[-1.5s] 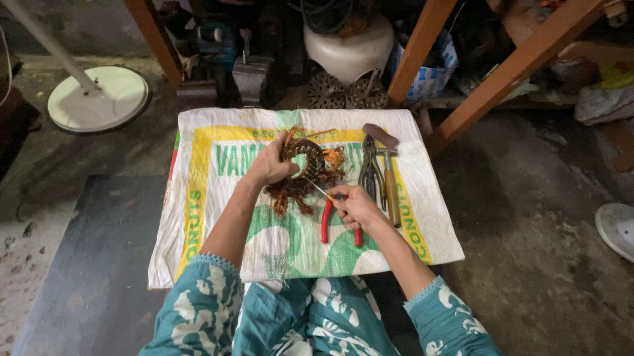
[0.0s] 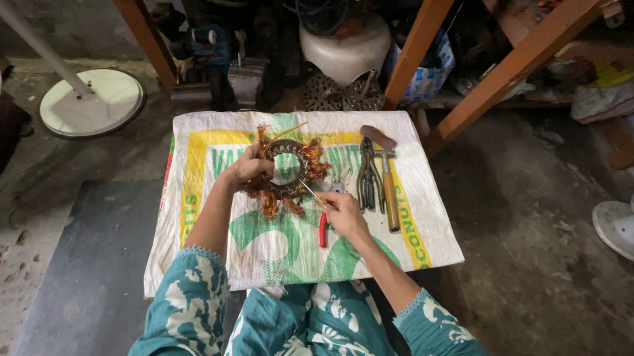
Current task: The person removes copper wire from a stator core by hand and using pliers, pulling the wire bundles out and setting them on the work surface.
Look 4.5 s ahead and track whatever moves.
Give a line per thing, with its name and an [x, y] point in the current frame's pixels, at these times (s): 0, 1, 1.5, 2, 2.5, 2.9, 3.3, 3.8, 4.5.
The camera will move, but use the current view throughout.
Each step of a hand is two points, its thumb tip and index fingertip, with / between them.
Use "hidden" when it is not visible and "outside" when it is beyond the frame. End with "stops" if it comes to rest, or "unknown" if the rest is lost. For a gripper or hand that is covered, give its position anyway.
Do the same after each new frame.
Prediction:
yellow-handled screwdriver: [323, 204] [320, 205] [326, 208] [328, 241] [305, 237] stops
red-handled pliers: [336, 215] [336, 215] [336, 215] [336, 215] [340, 210] [334, 209] [335, 206] [341, 208] [337, 201]
left hand: [271, 171]/[275, 150] [266, 168]/[267, 142] [279, 168]/[272, 132] [283, 167]/[269, 137] [285, 169]/[268, 133] [286, 168]/[270, 135] [286, 168]/[267, 134] [286, 168]/[271, 136] [293, 171]/[280, 140]
right hand: [323, 205]/[316, 194] [321, 207]/[314, 190] [326, 208]/[320, 196] [319, 218]/[327, 196] [317, 220]/[333, 200] [314, 229]/[343, 212] [330, 228]/[347, 205] [351, 227]/[351, 212] [344, 224]/[342, 209]

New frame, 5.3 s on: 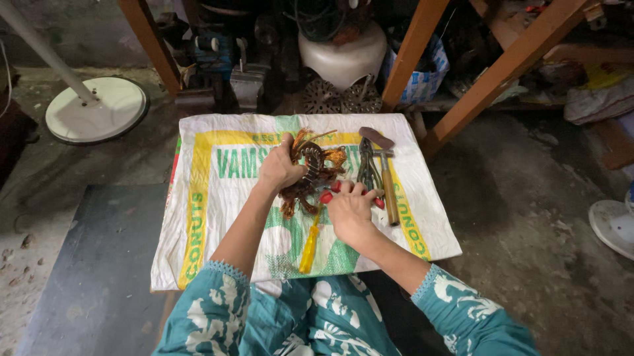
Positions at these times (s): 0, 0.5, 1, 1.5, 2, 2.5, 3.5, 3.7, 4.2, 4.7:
left hand: [302, 168]/[289, 142] [300, 168]/[281, 133] [300, 168]/[288, 142] [290, 168]/[272, 134] [285, 173]/[273, 136] [284, 172]/[266, 138] [291, 170]/[270, 139] [292, 171]/[271, 138] [299, 172]/[284, 143] [299, 170]/[282, 138]
right hand: [341, 210]/[345, 203] [343, 223]/[347, 210] [341, 210]/[345, 208] [348, 215]/[347, 208] [351, 214]/[345, 218] [351, 219]/[346, 206] [344, 206]/[347, 198] [343, 206]/[347, 199] [339, 208]/[345, 198] [338, 206]/[340, 204]

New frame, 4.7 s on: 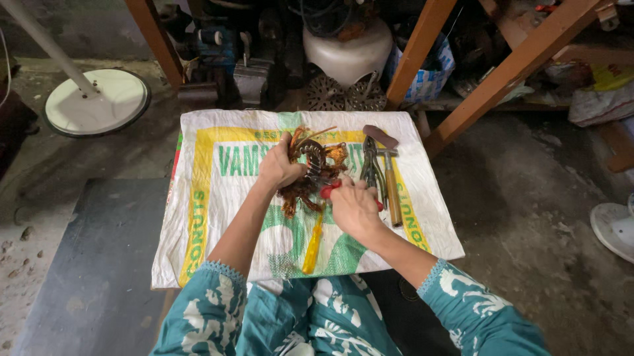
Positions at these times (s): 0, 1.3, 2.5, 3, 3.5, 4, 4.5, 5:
left hand: [303, 167]/[287, 134] [291, 169]/[273, 135] [291, 172]/[272, 139] [296, 169]/[274, 137] [294, 170]/[275, 138] [296, 169]/[275, 137] [294, 172]/[282, 142] [294, 171]/[275, 136]
right hand: [343, 203]/[344, 202] [353, 216]/[344, 212] [354, 217]/[353, 202] [352, 212]/[352, 201] [353, 213]/[350, 204] [344, 208]/[346, 205] [349, 205]/[346, 207] [348, 214]/[341, 206]

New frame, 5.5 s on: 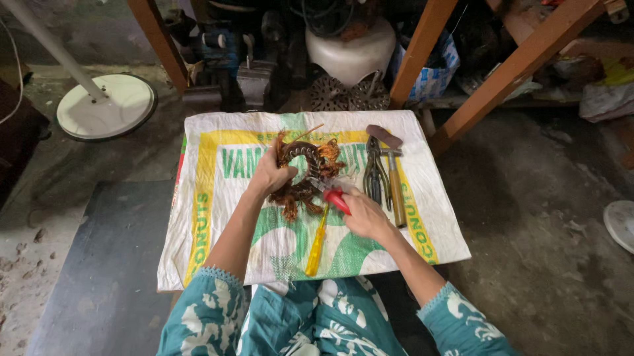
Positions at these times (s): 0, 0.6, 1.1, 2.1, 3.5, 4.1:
red-handled pliers: [340, 203] [343, 209] [347, 214] stops
right hand: [352, 217]/[345, 207] [333, 210]/[348, 202] [313, 178]/[317, 175] [325, 187]/[321, 186] [339, 176]/[341, 170] [326, 194]/[312, 180]

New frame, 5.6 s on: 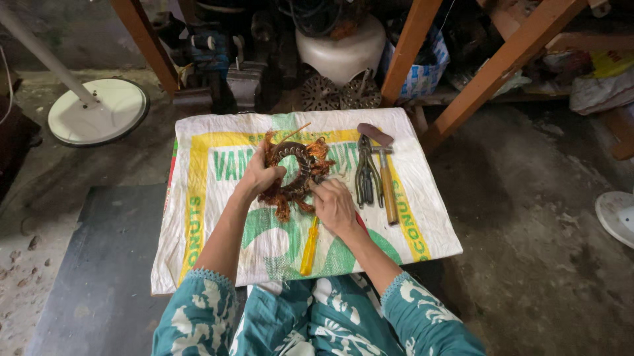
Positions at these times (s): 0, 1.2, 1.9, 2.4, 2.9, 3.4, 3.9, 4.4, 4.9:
left hand: [281, 171]/[264, 141] [283, 171]/[263, 139] [282, 172]/[259, 141] [283, 173]/[260, 138] [283, 170]/[261, 139] [280, 175]/[263, 140] [282, 172]/[260, 140] [281, 176]/[263, 143] [280, 199]/[253, 152]
right hand: [317, 194]/[313, 186] [312, 198]/[306, 187] [314, 195]/[307, 181] [315, 194]/[308, 181] [315, 199]/[297, 173] [311, 199]/[295, 181] [309, 202]/[301, 182] [311, 199]/[304, 190] [313, 198]/[306, 188]

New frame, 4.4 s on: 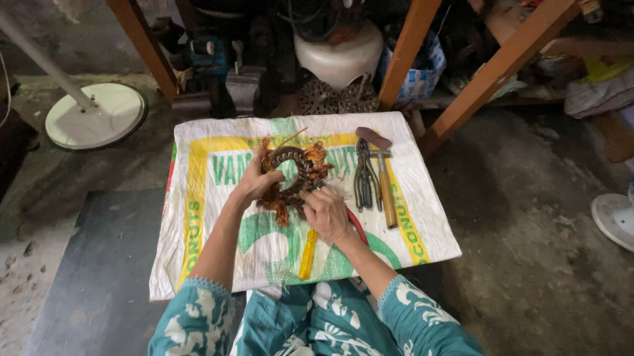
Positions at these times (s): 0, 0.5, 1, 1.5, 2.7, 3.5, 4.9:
stator core with copper windings: [287, 173] [292, 169] [291, 166] [297, 165] [292, 167] [292, 167] [303, 172]
yellow-handled screwdriver: [311, 238] [311, 238] [311, 238] [311, 238] [311, 238] [311, 238] [338, 205]
left hand: [280, 179]/[262, 145] [280, 201]/[252, 154] [293, 186]/[271, 165] [293, 181]/[270, 147] [293, 195]/[272, 152] [296, 156]/[286, 127] [317, 156]/[302, 143]
right hand: [309, 202]/[303, 192] [312, 200]/[305, 190] [312, 198]/[307, 190] [324, 190]/[323, 182] [306, 224]/[315, 216] [307, 223]/[316, 217] [349, 213]/[341, 201]

